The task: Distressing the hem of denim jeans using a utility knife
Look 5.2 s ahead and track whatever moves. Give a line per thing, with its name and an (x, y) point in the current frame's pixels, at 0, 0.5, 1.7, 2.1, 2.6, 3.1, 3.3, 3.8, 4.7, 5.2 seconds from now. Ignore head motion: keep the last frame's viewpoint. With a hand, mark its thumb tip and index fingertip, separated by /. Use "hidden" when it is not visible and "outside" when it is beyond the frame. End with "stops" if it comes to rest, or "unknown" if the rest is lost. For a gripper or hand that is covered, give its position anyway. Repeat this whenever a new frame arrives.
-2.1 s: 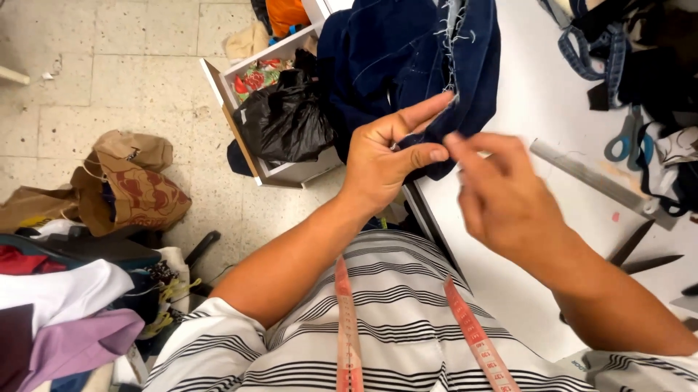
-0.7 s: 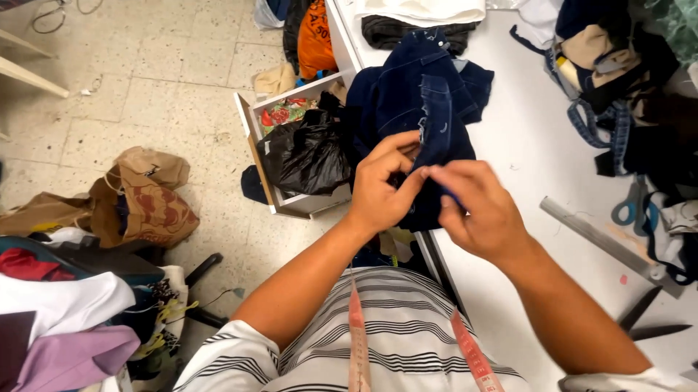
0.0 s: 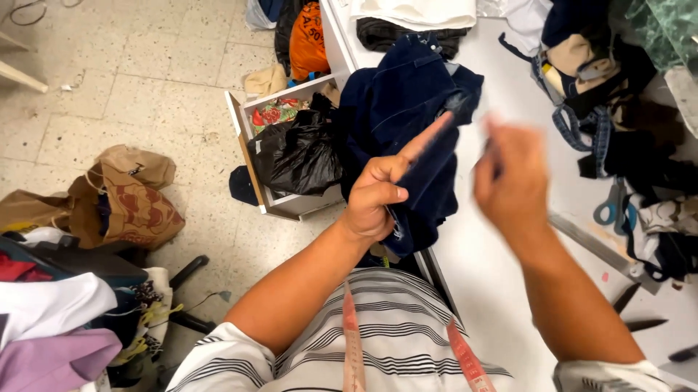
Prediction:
dark blue denim jeans: (409, 131) (408, 122) (385, 122) (377, 130) (374, 140) (379, 132) (379, 129) (385, 122) (366, 132) (368, 132)
blue utility knife: (494, 158) hidden (432, 202) (405, 195) (447, 188) (425, 199) (417, 192) (399, 175) (413, 158) (413, 141)
left hand: (410, 193)/(387, 195) (406, 206)/(384, 204) (415, 209)/(391, 185) (360, 205)/(337, 223) (383, 216)/(346, 223) (363, 220)/(336, 228) (361, 214)/(333, 224) (351, 227)/(324, 235) (343, 217)/(352, 202) (338, 227)/(346, 212)
right hand: (494, 151)/(488, 119) (452, 197)/(444, 172) (403, 202)/(409, 187) (416, 208)/(402, 170) (444, 179)/(431, 157) (425, 191)/(412, 171) (401, 227)/(386, 201) (388, 186)/(392, 135) (412, 165)/(406, 131) (419, 150)/(413, 116)

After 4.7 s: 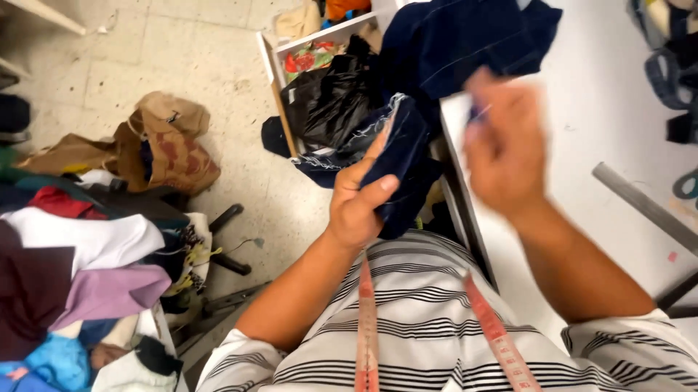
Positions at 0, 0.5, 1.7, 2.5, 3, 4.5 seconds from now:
dark blue denim jeans: (425, 82) (428, 82) (434, 68) (430, 70) (437, 79) (363, 124)
blue utility knife: (479, 114) (478, 93) hidden (525, 101) (494, 122) hidden
left hand: (392, 179)/(404, 164) (387, 190)/(395, 174) (413, 170)/(410, 187) (415, 204)/(426, 202) (401, 201)/(411, 199) (344, 221)/(349, 213)
right hand: (477, 123)/(475, 81) (485, 105)/(483, 62) (450, 177)/(434, 149) (522, 110)/(523, 73) (489, 124)/(488, 93) (298, 207)/(263, 177)

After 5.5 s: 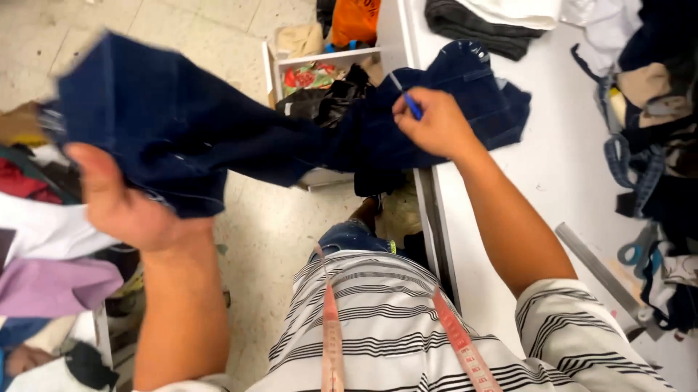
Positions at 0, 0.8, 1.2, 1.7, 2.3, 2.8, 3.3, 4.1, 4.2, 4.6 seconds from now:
dark blue denim jeans: (316, 142) (384, 54) (493, 147) (450, 140) (474, 153) (477, 156) (480, 162) (480, 172) (485, 175) (465, 174)
blue utility knife: (411, 105) (488, 196) (527, 242) (450, 199) hidden hidden hidden (433, 215) (412, 222) (400, 218)
left hand: (78, 147)/(97, 71) (172, 39)/(135, 14) (439, 179)/(433, 191) (373, 239)/(379, 222) (417, 223)/(414, 231) (426, 224)/(402, 237) (427, 237)/(413, 248) (371, 254)/(356, 260) (364, 251)/(347, 253) (363, 238)/(361, 253)
right hand: (400, 118)/(397, 115) (697, 48)/outside (514, 255)/(529, 225) (427, 227)/(431, 219) (439, 250)/(437, 216) (513, 211)/(514, 174) (503, 210)/(504, 178) (413, 227)/(421, 182) (388, 229)/(400, 187) (407, 229)/(391, 197)

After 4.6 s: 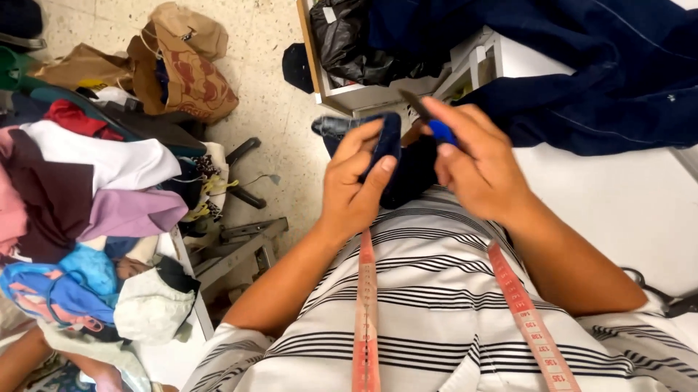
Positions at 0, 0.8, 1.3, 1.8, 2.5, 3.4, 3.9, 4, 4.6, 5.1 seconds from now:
dark blue denim jeans: (534, 60) (552, 48) (570, 41) (572, 42) (546, 52) (554, 46) (549, 41) (535, 45) (516, 54) (526, 45)
blue utility knife: (438, 130) hidden hidden hidden (391, 124) (489, 78) (409, 139) (399, 137) (422, 116) (446, 93)
left hand: (390, 156)/(390, 174) (396, 160)/(408, 180) (409, 159)/(430, 166) (404, 147)/(422, 155) (370, 152)/(350, 149) (374, 170)/(385, 185) (354, 192)/(356, 202) (335, 179)/(327, 184) (356, 196)/(363, 188) (360, 193)/(354, 202)
right hand: (447, 143)/(428, 103) (493, 107)/(477, 62) (450, 181)/(429, 148) (457, 141)/(443, 106) (374, 145)/(373, 95) (488, 77)/(482, 39) (391, 147)/(395, 91) (377, 155)/(382, 101) (411, 117)/(396, 90) (445, 97)/(431, 56)

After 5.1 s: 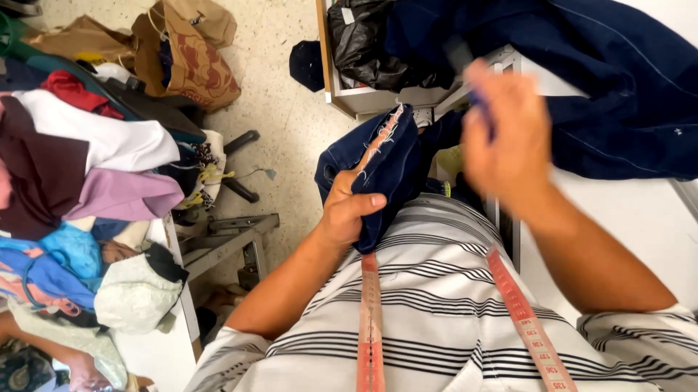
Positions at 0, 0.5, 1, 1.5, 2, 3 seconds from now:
dark blue denim jeans: (567, 71) (559, 79) (532, 74) (553, 71) (562, 96) (543, 75)
blue utility knife: (480, 109) (408, 145) (434, 146) (424, 186) (510, 82) (458, 126)
left hand: (383, 199)/(375, 207) (320, 229)/(306, 226) (375, 203)/(367, 214) (394, 218)/(357, 222) (398, 241)/(379, 244) (387, 173)/(362, 196)
right hand: (477, 112)/(470, 71) (389, 158)/(387, 111) (443, 150)/(422, 112) (424, 196)/(387, 186) (487, 94)/(506, 46) (462, 130)/(448, 96)

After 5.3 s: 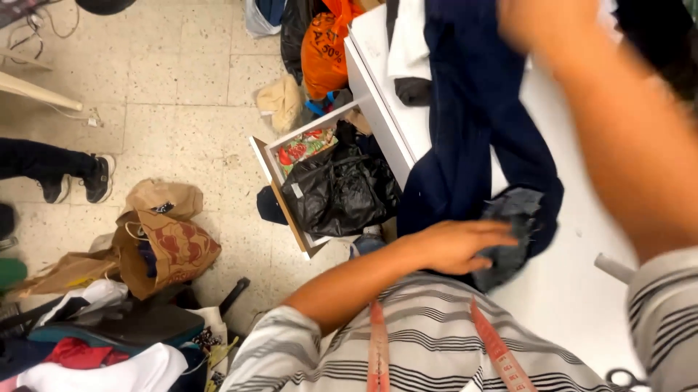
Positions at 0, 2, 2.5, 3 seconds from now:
dark blue denim jeans: (474, 136) (472, 227) stops
teal-handled scissors: hidden hidden (467, 277) outside
left hand: (491, 260)/(516, 237) (416, 363)/(414, 346) (433, 311)/(439, 297) (57, 240)/(57, 252)

